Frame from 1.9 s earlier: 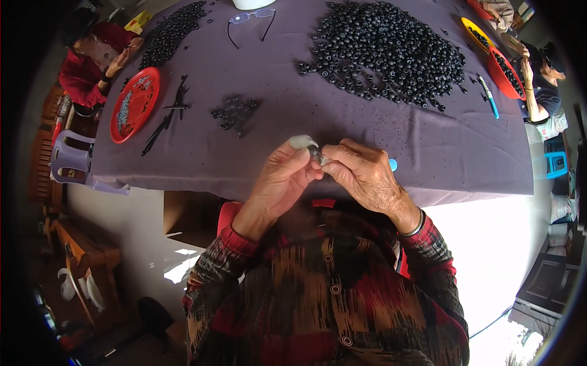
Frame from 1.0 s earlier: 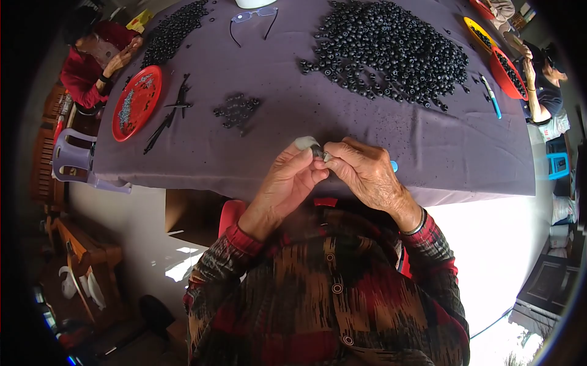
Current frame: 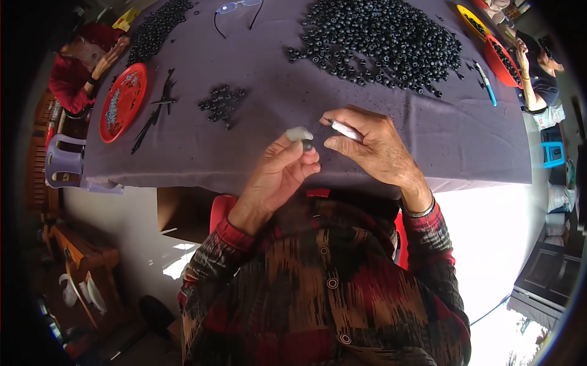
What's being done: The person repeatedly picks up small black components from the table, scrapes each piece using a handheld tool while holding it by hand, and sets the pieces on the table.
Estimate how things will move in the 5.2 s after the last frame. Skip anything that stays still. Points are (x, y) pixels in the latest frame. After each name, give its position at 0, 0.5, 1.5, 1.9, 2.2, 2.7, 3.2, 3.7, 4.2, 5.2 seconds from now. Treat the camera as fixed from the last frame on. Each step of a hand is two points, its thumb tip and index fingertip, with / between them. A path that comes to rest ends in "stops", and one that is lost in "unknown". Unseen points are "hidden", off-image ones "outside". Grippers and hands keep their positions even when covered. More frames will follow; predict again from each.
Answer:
craft knife with blue handle and white wrap: (356, 136) (341, 152) (371, 82) (372, 79) (364, 125) (352, 146) (352, 147) (360, 144) (348, 151) (347, 133)
small round black component: hidden hidden hidden hidden (324, 126) (314, 149) (316, 154) (303, 144) stops
left hand: (299, 142)/(308, 138) (306, 157)/(321, 137) (261, 127)/(259, 123) (244, 117)/(238, 111) (299, 133)/(310, 124) (304, 144)/(312, 136) (308, 151)/(315, 145) (298, 145)/(301, 138) (293, 138)/(300, 134) (293, 140)/(298, 136)
right hand: (328, 142)/(327, 121) (309, 156)/(309, 160) (363, 80)/(366, 76) (363, 87)/(364, 82) (329, 132)/(326, 122) (313, 160)/(313, 142) (316, 162)/(314, 151) (336, 136)/(339, 136) (317, 155)/(318, 149) (329, 133)/(332, 124)

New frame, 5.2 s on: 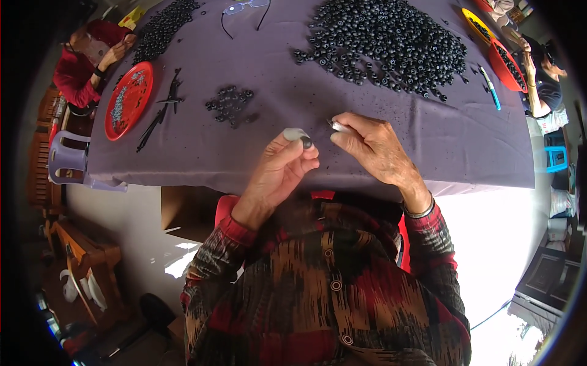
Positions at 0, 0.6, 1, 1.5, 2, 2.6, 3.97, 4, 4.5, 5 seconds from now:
craft knife with blue handle and white wrap: (353, 135) (346, 140) (379, 118) (363, 83) (367, 141) (354, 157) (363, 153) (363, 153) (362, 146) (358, 157)
small round black component: (306, 143) (317, 151) hidden hidden hidden hidden hidden hidden hidden hidden
small round black component: hidden hidden hidden hidden (328, 142) (325, 151) (326, 156) (326, 156) (326, 158) (313, 146)
left hand: (299, 142)/(305, 138) (311, 147)/(321, 140) (276, 132)/(275, 127) (244, 116)/(240, 113) (307, 139)/(324, 134) (315, 150)/(318, 141) (314, 152)/(327, 145) (316, 153)/(328, 145) (317, 156)/(326, 151) (303, 143)/(309, 137)
right hand: (335, 136)/(339, 126) (319, 143)/(317, 149) (364, 118)/(372, 121) (354, 87)/(363, 80) (335, 144)/(328, 134) (326, 161)/(318, 144) (322, 166)/(323, 151) (323, 166)/(324, 151) (327, 148)/(327, 145) (332, 160)/(327, 150)

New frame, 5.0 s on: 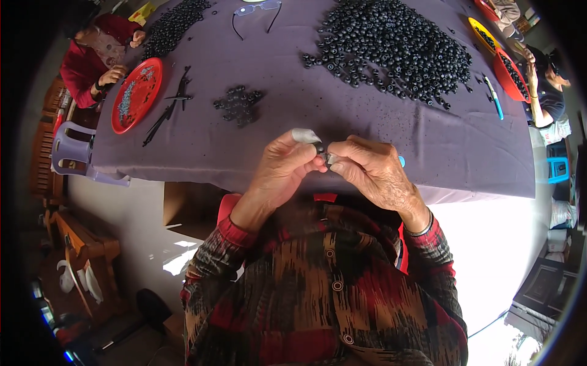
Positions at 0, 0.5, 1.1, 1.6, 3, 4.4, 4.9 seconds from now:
craft knife with blue handle and white wrap: (362, 160) (362, 161) (363, 148) (357, 149) (349, 126) (354, 153) (355, 154)
small round black component: hidden hidden hidden hidden (326, 124) (312, 142) (313, 143)
left hand: (309, 144)/(315, 140) (309, 146)/(315, 140) (315, 149)/(319, 143) (321, 153)/(323, 148) (306, 131)/(310, 127) (300, 139)/(309, 135) (302, 141)/(308, 135)
right hand: (336, 163)/(333, 152) (335, 160)/(330, 150) (344, 147)/(344, 139) (330, 147)/(328, 153) (332, 127)/(330, 116) (323, 154)/(324, 148) (324, 152)/(324, 148)

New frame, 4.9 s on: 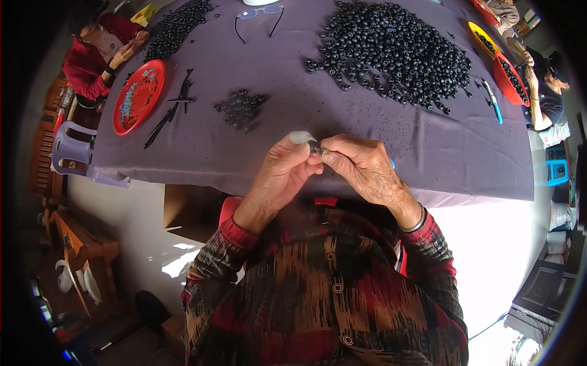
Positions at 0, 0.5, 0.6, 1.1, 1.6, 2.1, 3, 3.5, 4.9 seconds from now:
craft knife with blue handle and white wrap: (356, 157) (362, 143) (374, 141) (352, 148) (349, 153) (360, 158) (359, 155) (357, 157) (346, 166)
small round black component: (315, 146) (338, 159) (315, 150) (319, 151) (320, 148) (316, 146) (316, 148) (316, 147) (315, 158)
left hand: (304, 144)/(310, 139) (319, 153)/(324, 143) (310, 148)/(314, 140) (312, 148)/(313, 137) (313, 145)/(322, 137) (307, 144)/(314, 141) (306, 145)/(313, 145) (304, 144)/(312, 143) (309, 146)/(318, 140)
right hand: (326, 156)/(326, 151) (334, 126)/(335, 125) (341, 122)/(344, 124) (321, 147)/(322, 149) (324, 137)/(320, 144) (332, 148)/(336, 144) (331, 149)/(330, 149) (330, 154)/(327, 153) (326, 158)/(317, 144)

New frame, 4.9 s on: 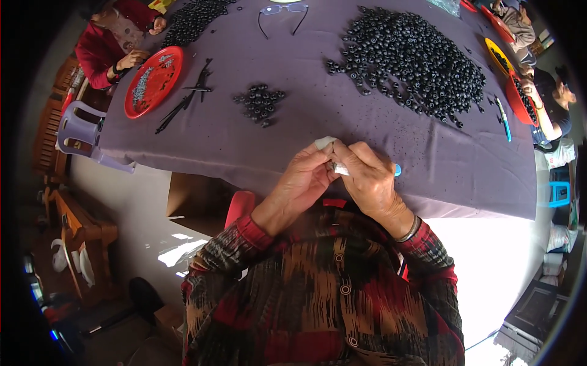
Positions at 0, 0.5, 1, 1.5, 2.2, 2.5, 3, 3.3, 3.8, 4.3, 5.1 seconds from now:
craft knife with blue handle and white wrap: (361, 169) (365, 162) (376, 162) (376, 163) (375, 163) (375, 162) (374, 159) (375, 160) (374, 162) (367, 168) (372, 167)
small round black component: (331, 159) (332, 143) (340, 151) (342, 154) (341, 153) (338, 151) (337, 150) (336, 149) (336, 149) (330, 149) (338, 146)
right hand: (342, 160)/(335, 145) (345, 159)/(348, 143) (352, 156)/(353, 149) (344, 163)/(353, 155) (344, 163)/(354, 156) (340, 163)/(357, 162) (337, 158)/(356, 154) (337, 160)/(354, 156) (341, 161)/(356, 158) (340, 157)/(338, 144) (346, 155)/(348, 144)

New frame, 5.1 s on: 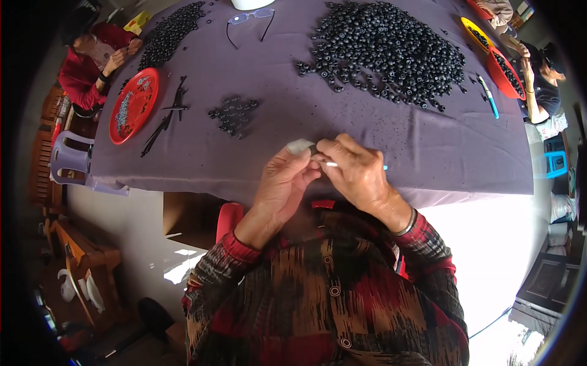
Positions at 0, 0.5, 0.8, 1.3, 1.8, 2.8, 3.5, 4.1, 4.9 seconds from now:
craft knife with blue handle and white wrap: (350, 166) (356, 161) (355, 160) (357, 161) (354, 159) (351, 158) (348, 87) (351, 149) (351, 160)
left hand: (305, 151)/(310, 144) (308, 156)/(312, 149) (309, 157)/(312, 150) (307, 157)/(311, 152) (306, 156)/(312, 153) (306, 154)/(311, 148) (254, 128)/(250, 123) (311, 147)/(325, 144) (308, 154)/(313, 146)
right hand: (324, 157)/(323, 146) (321, 165)/(333, 154) (322, 163)/(334, 158) (323, 163)/(334, 161) (322, 161)/(335, 157) (324, 159)/(340, 155) (343, 92)/(346, 85) (324, 154)/(320, 145) (319, 160)/(315, 154)

